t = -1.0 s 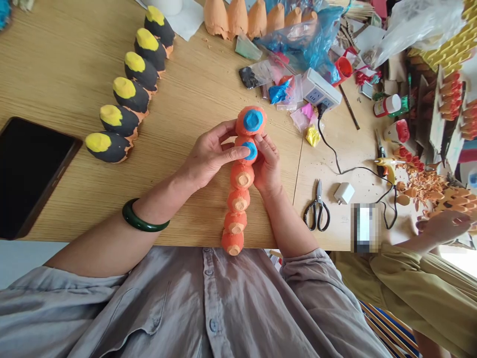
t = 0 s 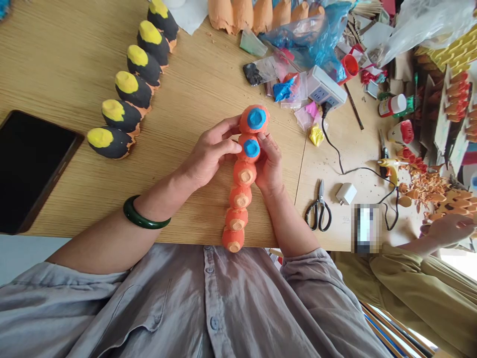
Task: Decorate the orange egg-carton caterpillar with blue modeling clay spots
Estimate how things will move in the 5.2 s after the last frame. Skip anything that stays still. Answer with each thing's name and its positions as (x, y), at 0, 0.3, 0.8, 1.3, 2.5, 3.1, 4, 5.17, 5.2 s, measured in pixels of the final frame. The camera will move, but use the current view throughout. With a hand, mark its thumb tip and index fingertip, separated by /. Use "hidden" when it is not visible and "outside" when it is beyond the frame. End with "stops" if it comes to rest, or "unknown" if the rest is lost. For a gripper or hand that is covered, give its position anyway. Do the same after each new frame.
orange egg-carton caterpillar with blue spots: (244, 180) (251, 181) (249, 182) (253, 184) (238, 186) (232, 185) stops
left hand: (247, 146)/(254, 123) (258, 150)/(256, 120) (256, 142)/(255, 130) (260, 152)/(258, 128) (246, 138)/(245, 130) (228, 122)/(229, 115) (222, 123)/(225, 116) (223, 127)/(227, 118) (223, 127)/(227, 118)
right hand: (257, 130)/(255, 134) (260, 123)/(258, 135) (258, 130)/(254, 134) (258, 128)/(258, 136) (252, 131)/(250, 131) (247, 130)/(248, 133) (260, 116)/(257, 135) (274, 102)/(273, 118) (277, 103)/(275, 115)

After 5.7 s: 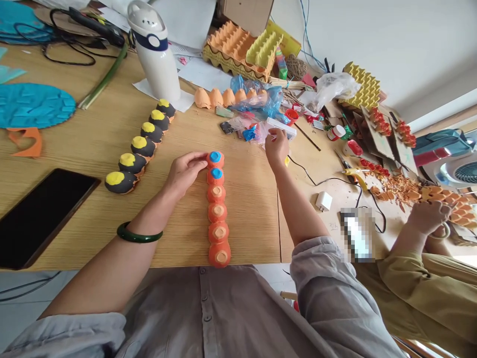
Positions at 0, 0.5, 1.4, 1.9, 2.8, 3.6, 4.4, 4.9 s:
small clear bag of blue clay: (251, 132) (256, 130) (239, 157) (231, 158) (235, 163) (233, 167) (236, 167) (238, 169)
left hand: (209, 161)/(210, 155) (221, 169)/(216, 150) (243, 168)/(242, 166) (235, 168)/(233, 169) (233, 178)/(233, 180) (228, 176)/(231, 169) (228, 171)/(233, 164) (240, 178)/(245, 158)
right hand: (270, 138)/(265, 133) (258, 130)/(259, 131) (239, 169)/(241, 170) (238, 173)/(231, 171) (243, 170)/(238, 167) (239, 170)/(239, 168) (237, 164)/(240, 171) (238, 166)/(241, 169)

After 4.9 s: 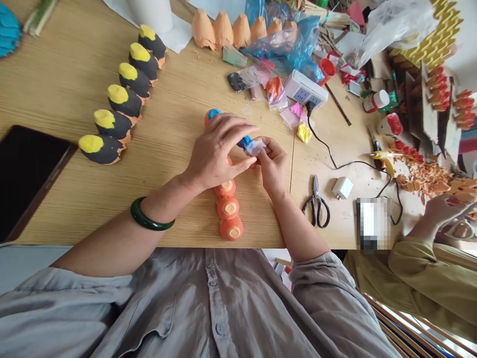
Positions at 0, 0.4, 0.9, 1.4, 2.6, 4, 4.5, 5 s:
small clear bag of blue clay: (249, 144) (247, 146) (245, 142) (245, 139) (231, 146) (235, 146) (235, 152) (250, 142)
left hand: (250, 155)/(259, 130) (239, 148)/(245, 140) (245, 147)/(250, 129) (228, 109)/(227, 132) (222, 112)/(212, 139) (227, 114)/(232, 132) (236, 121)/(236, 129) (244, 150)/(244, 151)
right hand: (250, 140)/(253, 144) (257, 136)/(260, 141) (257, 138)/(256, 146) (264, 135)/(260, 141) (245, 148)/(237, 153) (246, 148)/(242, 147) (241, 151)/(240, 151) (251, 143)/(256, 152)

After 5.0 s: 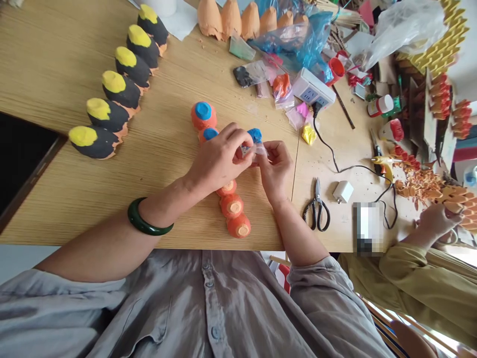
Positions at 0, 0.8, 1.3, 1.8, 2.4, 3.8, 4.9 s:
small clear bag of blue clay: (255, 142) (251, 148) (255, 150) (258, 167) (246, 140) (252, 155) (245, 143)
left hand: (249, 150)/(248, 150) (241, 147)/(247, 149) (241, 145)/(248, 144) (247, 162)/(246, 170) (249, 133)/(241, 142) (239, 150)/(239, 159) (234, 140)/(238, 143)
right hand: (256, 143)/(260, 152) (250, 141)/(253, 145) (260, 139)/(257, 141) (249, 136)/(257, 152) (268, 141)/(270, 124) (251, 147)/(249, 153) (273, 123)/(259, 140)

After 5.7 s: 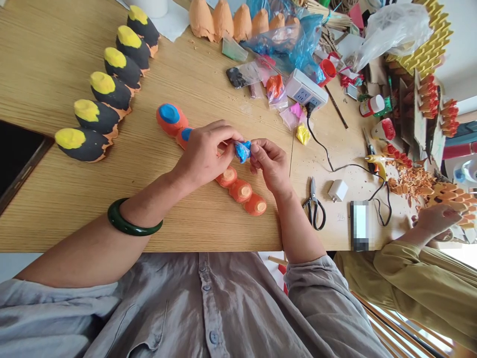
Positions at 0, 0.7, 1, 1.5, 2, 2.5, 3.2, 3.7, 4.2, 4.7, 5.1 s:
small clear bag of blue clay: (242, 150) (229, 129) (240, 141) (246, 145) (245, 146) (251, 146) (249, 150) (245, 154) (246, 150) (245, 149) (245, 142)
small piece of blue clay: (270, 150) (277, 152) (273, 154) (266, 158) (259, 162) (261, 161) (264, 160) (262, 161) (260, 162) stops
left hand: (239, 145)/(240, 150) (252, 127)/(231, 137) (245, 147)/(241, 151) (243, 145)/(246, 140) (240, 146)/(246, 141) (241, 147)/(256, 140) (239, 157)/(242, 156) (237, 156)/(232, 161) (242, 145)/(242, 140) (240, 138)/(234, 144) (238, 134)/(229, 139)
right hand: (250, 141)/(248, 149) (273, 130)/(269, 141) (243, 151)/(243, 153) (248, 138)/(253, 150) (251, 138)/(249, 146) (259, 134)/(258, 151) (246, 146)/(249, 153) (239, 146)/(247, 158) (254, 131)/(259, 152) (256, 131)/(259, 148) (231, 152)/(247, 164)

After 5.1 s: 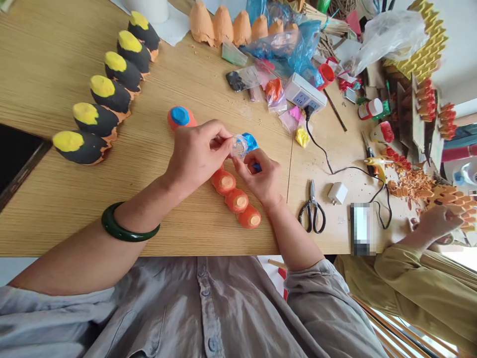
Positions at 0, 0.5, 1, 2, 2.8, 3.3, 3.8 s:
small clear bag of blue clay: (244, 145) (245, 138) (240, 142) (223, 125) (239, 149) (243, 155) (239, 149)
small piece of blue clay: (256, 167) (261, 166) (254, 168) (261, 144) hidden hidden hidden
left hand: (238, 137)/(228, 142) (238, 141)/(235, 150) (242, 145)/(243, 150) (218, 134)/(220, 120) (230, 151)/(242, 145) (231, 155)/(244, 147) (227, 147)/(243, 118)
right hand: (230, 154)/(247, 167) (248, 151)/(253, 166) (237, 155)/(247, 169) (257, 141)/(258, 135) (239, 150)/(243, 149) (236, 148)/(245, 160) (235, 149)/(240, 148)

